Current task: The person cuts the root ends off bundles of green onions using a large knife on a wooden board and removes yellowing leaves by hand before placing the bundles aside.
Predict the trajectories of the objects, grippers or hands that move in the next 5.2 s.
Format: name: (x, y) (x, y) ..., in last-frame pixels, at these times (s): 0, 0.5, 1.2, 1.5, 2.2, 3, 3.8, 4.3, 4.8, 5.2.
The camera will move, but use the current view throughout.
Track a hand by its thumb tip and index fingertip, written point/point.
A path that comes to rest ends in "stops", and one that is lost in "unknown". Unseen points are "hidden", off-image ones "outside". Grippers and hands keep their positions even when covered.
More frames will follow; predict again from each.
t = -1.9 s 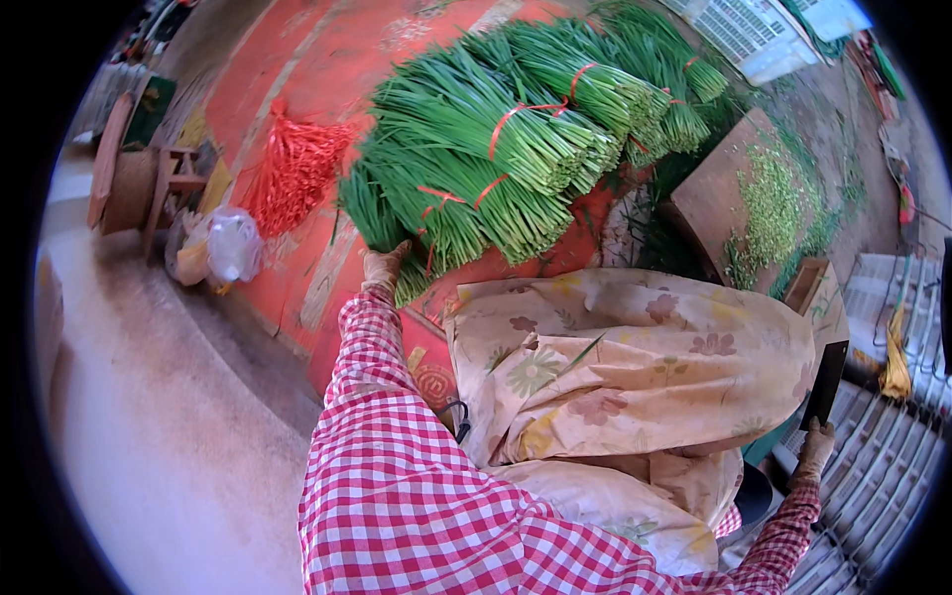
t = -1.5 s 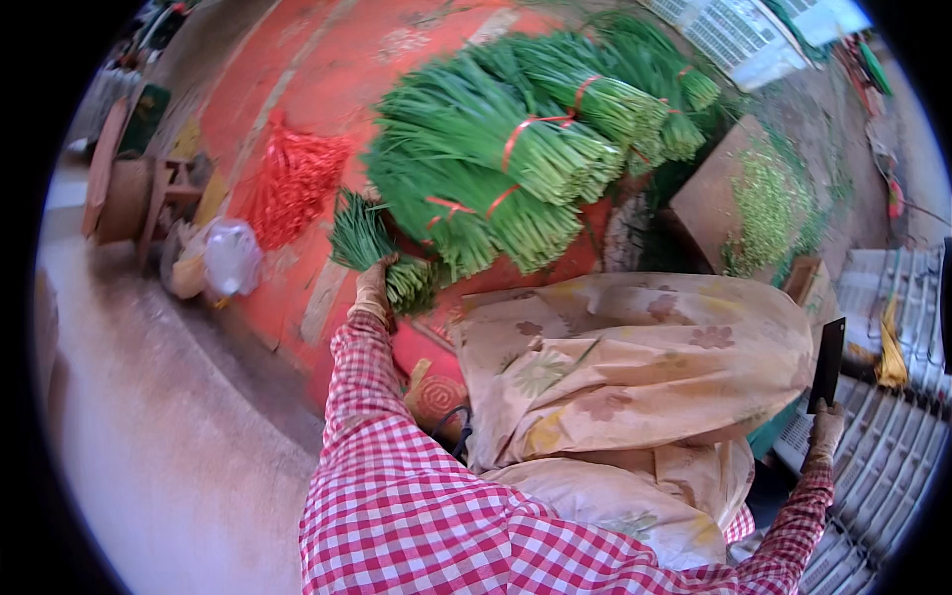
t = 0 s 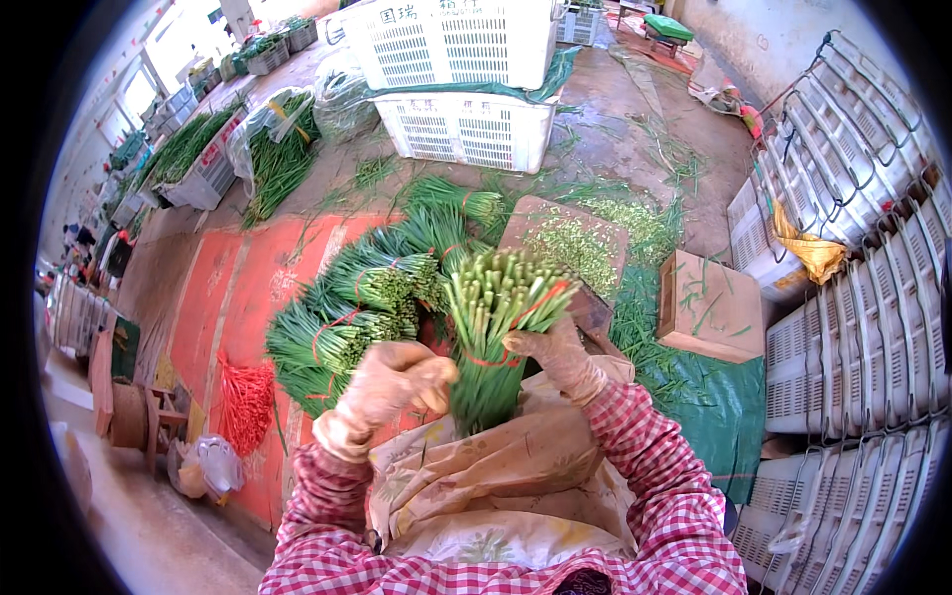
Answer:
green onion bundle with red tie: (494, 339) (476, 366) (478, 383) (489, 371) (505, 340) (480, 321) (469, 325) (475, 322) (475, 320) (468, 329)
large cleaver with wooden handle: (589, 309) (589, 309) (589, 309) (589, 309) (589, 309) (589, 309) (578, 289) (564, 317) (565, 321) (559, 312)
left hand: (457, 375)/(453, 363) (499, 381)/(480, 316) (493, 368)/(489, 341) (505, 344)/(492, 328) (541, 327)/(512, 305) (538, 326)/(512, 285) (532, 325)/(510, 301) (536, 326)/(518, 306) (540, 323)/(520, 305) (520, 322)/(514, 313)
right hand: (504, 339)/(505, 291) (493, 410)/(482, 364) (532, 390)/(528, 389) (519, 503)/(521, 499) (545, 310)/(544, 297) (527, 390)/(526, 400) (590, 324)/(603, 301) (591, 345)/(598, 347) (592, 349)/(599, 350) (590, 340)/(598, 345)

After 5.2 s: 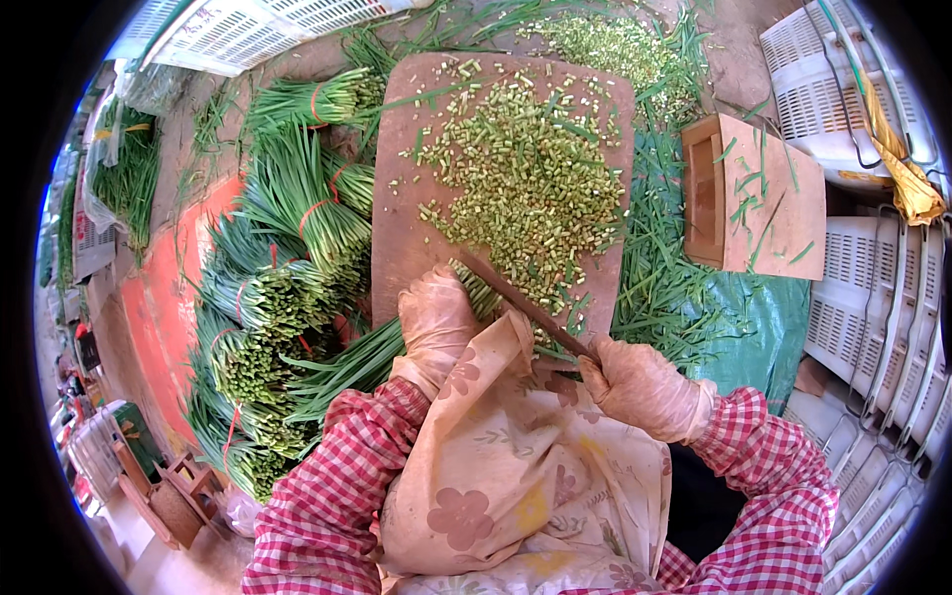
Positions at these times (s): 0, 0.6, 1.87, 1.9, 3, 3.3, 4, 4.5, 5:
green onion bundle with red tie: (381, 350) (376, 341) (415, 291) (412, 292) (405, 371) outside outside outside outside
large cleaver with wooden handle: (521, 302) (484, 229) (682, 189) (679, 188) (514, 223) hidden hidden hidden hidden
left hand: (459, 296)/(446, 284) (495, 302)/(447, 277) (465, 292)/(430, 260) (465, 293)/(429, 260) (458, 354)/(430, 304) (511, 581)/outside outside outside/(624, 594) outside
right hand: (585, 366)/(601, 363) (538, 288)/(551, 287) (676, 273)/(694, 233) (672, 275)/(691, 235) (548, 293)/(535, 250) (711, 443)/(594, 411) outside outside/(604, 578) outside

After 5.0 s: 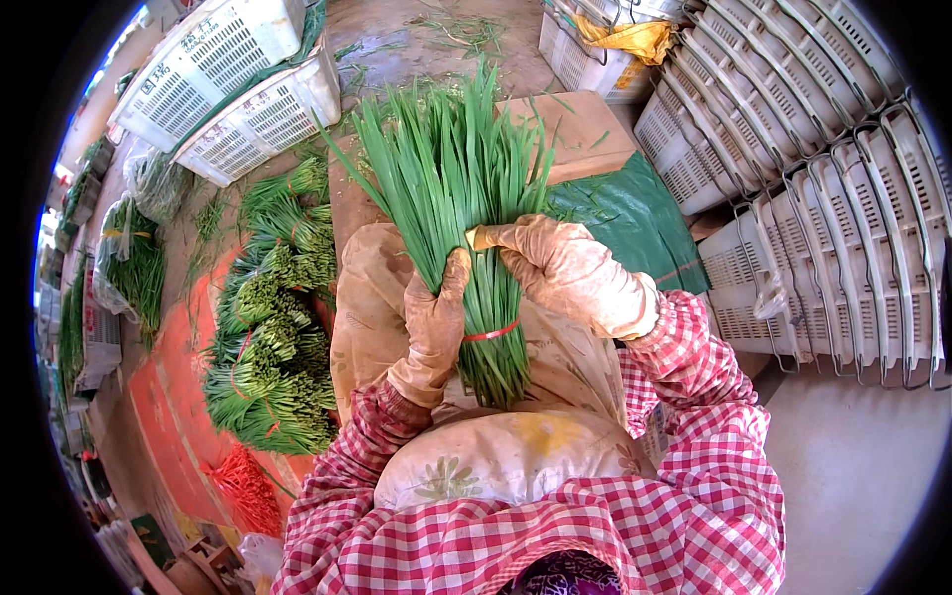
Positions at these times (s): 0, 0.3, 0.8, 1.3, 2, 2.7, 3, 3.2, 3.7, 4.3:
green onion bundle with red tie: (464, 238) (466, 240) (459, 247) (461, 238) (472, 151) (431, 276) (435, 309) (430, 310) (398, 298) (394, 308)
left hand: (459, 258)/(461, 243) (462, 265)/(463, 248) (452, 263)/(462, 256) (464, 266)/(459, 254) (443, 187)/(443, 167) (408, 312)/(405, 288) (410, 347)/(410, 326) (402, 351)/(402, 332) (368, 329)/(369, 308) (370, 348)/(367, 300)
right hand: (507, 263)/(487, 239) (494, 306)/(482, 256) (481, 356)/(488, 382) (484, 271)/(490, 218) (507, 175)/(514, 138) (508, 225)/(523, 191) (564, 188)/(550, 184) (569, 191)/(543, 125) (620, 148)/(598, 159) (541, 249)/(547, 243)

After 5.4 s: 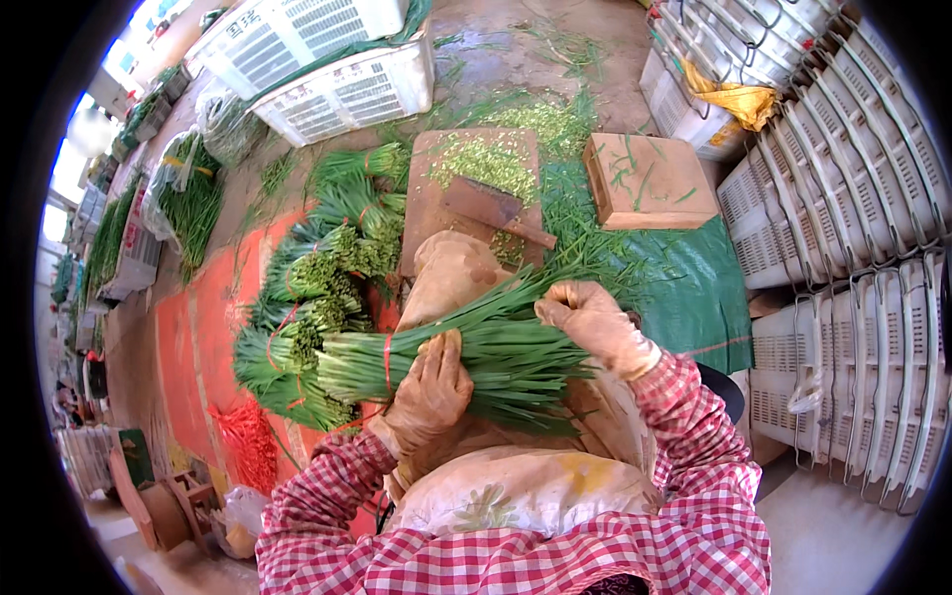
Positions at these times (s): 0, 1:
left hand: (455, 375)/(450, 358) (420, 380)/(397, 332)
right hand: (541, 308)/(553, 319) (518, 246)/(521, 236)

